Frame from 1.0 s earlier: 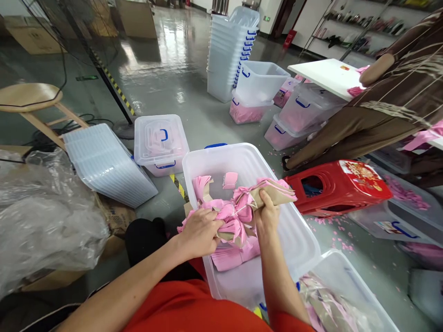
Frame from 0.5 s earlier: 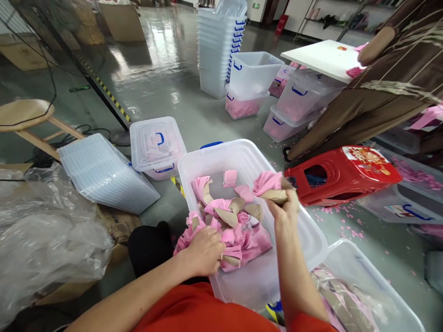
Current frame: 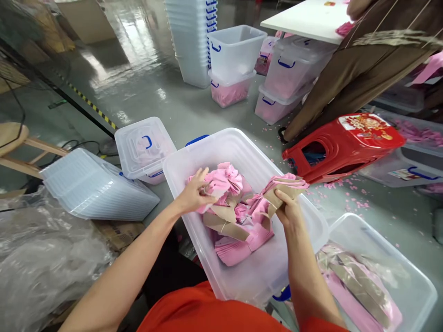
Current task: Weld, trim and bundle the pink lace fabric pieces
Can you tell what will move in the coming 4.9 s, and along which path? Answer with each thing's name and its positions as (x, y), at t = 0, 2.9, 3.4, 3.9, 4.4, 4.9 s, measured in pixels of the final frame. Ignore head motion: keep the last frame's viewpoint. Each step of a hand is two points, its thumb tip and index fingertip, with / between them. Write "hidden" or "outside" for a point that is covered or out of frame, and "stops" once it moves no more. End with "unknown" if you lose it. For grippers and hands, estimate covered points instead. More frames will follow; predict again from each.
tied tan and pink fabric bundle: (282, 192) (92, 300) (99, 325) outside outside outside
white paper slip with QR codes: hidden hidden (212, 206) (203, 230) (164, 314) (156, 297)
left hand: (220, 204)/(216, 198) outside unknown

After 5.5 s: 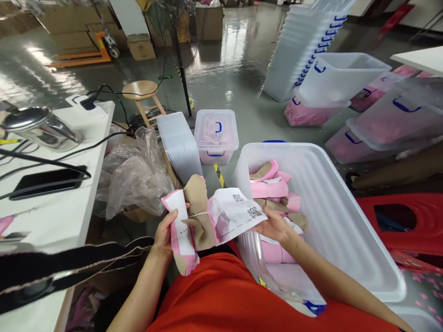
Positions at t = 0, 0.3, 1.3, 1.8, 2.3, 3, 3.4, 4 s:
pink fabric bundle wrapped in white paper: (180, 232) (190, 234) (173, 247) outside hidden hidden hidden hidden
tied tan and pink fabric bundle: (200, 214) (208, 216) (194, 230) (160, 267) hidden hidden hidden hidden
left hand: (179, 212)/(186, 208) (189, 215)/(196, 210) (175, 236)/(180, 227) outside unknown
right hand: (258, 206)/(248, 207) (245, 211)/(244, 200) unknown

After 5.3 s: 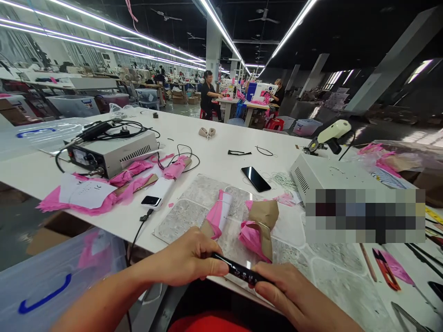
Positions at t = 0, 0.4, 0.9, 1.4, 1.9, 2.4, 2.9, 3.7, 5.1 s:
pink fabric bundle wrapped in white paper: (217, 218) (217, 218) (217, 218) (217, 218) (212, 217) (221, 229) (203, 233) (215, 238) (211, 233)
black marker pen: (239, 270) (250, 277) (305, 256) (335, 234) (282, 237) (267, 237) (255, 231) (257, 241) (246, 253)
left hand: (230, 270)/(213, 281) (244, 285)/(230, 279) (215, 210)/(220, 212) (230, 194)/(223, 196) (223, 210)/(215, 207) (226, 218)/(227, 211) (204, 215)/(218, 209) (217, 212)/(220, 223) (209, 207)/(226, 207)
right hand: (254, 284)/(252, 304) (261, 285)/(256, 304) (309, 254)/(290, 236) (319, 227)/(322, 224) (260, 217)/(260, 213) (238, 220)/(239, 221) (237, 217)/(231, 210) (234, 225)/(235, 227) (225, 239)/(223, 237)

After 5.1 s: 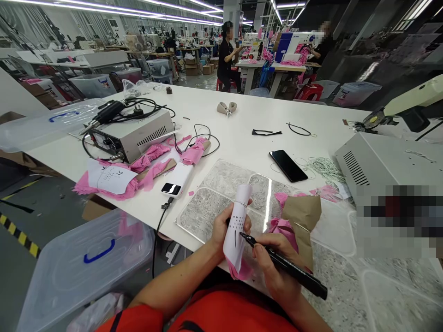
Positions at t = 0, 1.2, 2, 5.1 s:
pink fabric bundle wrapped in white paper: (237, 231) (228, 200) (229, 196) (229, 196)
tied tan and pink fabric bundle: (297, 226) (297, 226) (311, 230) (301, 222)
black marker pen: (284, 265) (385, 296) (333, 257) outside
left hand: (234, 202)/(253, 201) (241, 188)/(237, 191) (303, 224)/(301, 223) unknown
right hand: (256, 245)/(255, 244) (335, 253)/(334, 240) (313, 246)/(316, 230) outside

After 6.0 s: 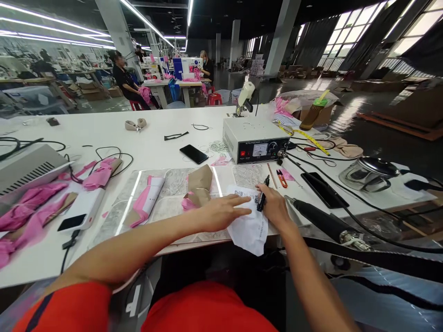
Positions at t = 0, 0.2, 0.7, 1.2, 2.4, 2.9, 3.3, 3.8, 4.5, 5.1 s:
white paper slip with QR codes: (247, 219) (244, 209) (238, 199) stops
black marker pen: (263, 195) (278, 201) (273, 202) (255, 199) (249, 200) (257, 200) (271, 217) (268, 250) (253, 256) (240, 249)
left hand: (234, 217)/(246, 217) (238, 216)/(247, 210) (238, 217)/(237, 212) (232, 217)/(233, 213) (229, 218)/(233, 213) (229, 217)/(232, 213) (230, 206)/(235, 211) (229, 236)/(244, 224) (224, 246)/(245, 216) (215, 246)/(242, 220)
right hand: (262, 195)/(257, 187) (263, 200)/(261, 190) (262, 199)/(260, 185) (248, 200)/(250, 202) (246, 202)/(247, 205) (253, 203)/(254, 207) (265, 219)/(264, 209) (263, 242)/(257, 241) (247, 247)/(244, 245) (235, 248)/(232, 244)

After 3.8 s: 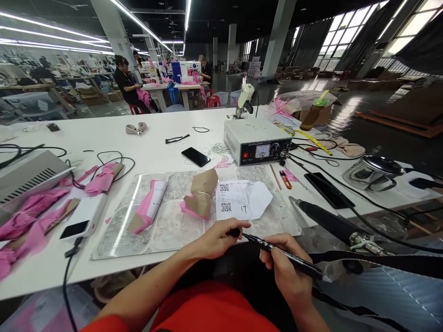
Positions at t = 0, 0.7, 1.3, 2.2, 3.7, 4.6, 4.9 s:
black marker pen: (282, 255) (267, 262) (253, 255) (227, 250) (155, 222) (118, 181) (112, 182)
left hand: (237, 240)/(251, 228) (233, 251)/(253, 219) (224, 251)/(250, 223) (215, 256)/(234, 225) (163, 247)/(180, 206) (130, 187)/(133, 183) (150, 186)/(154, 179)
right hand: (274, 247)/(267, 245) (257, 252)/(254, 249) (245, 253)/(242, 248) (233, 259)/(222, 250) (176, 233)/(175, 238) (197, 166)/(203, 162) (195, 166)/(202, 161)

